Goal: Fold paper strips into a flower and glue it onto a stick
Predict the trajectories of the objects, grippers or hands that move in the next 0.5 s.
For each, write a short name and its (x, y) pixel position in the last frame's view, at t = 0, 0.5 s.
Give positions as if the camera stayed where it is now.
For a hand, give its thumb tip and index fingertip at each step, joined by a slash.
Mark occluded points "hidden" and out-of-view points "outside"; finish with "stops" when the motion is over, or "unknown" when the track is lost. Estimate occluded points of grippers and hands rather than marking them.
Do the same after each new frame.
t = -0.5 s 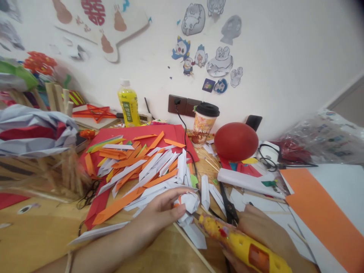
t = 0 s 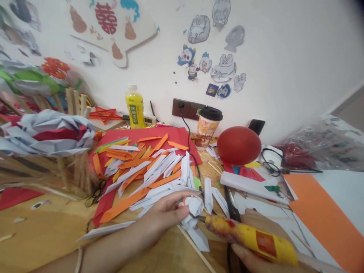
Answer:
left hand: (190, 209)/(198, 197) (187, 200)/(197, 194)

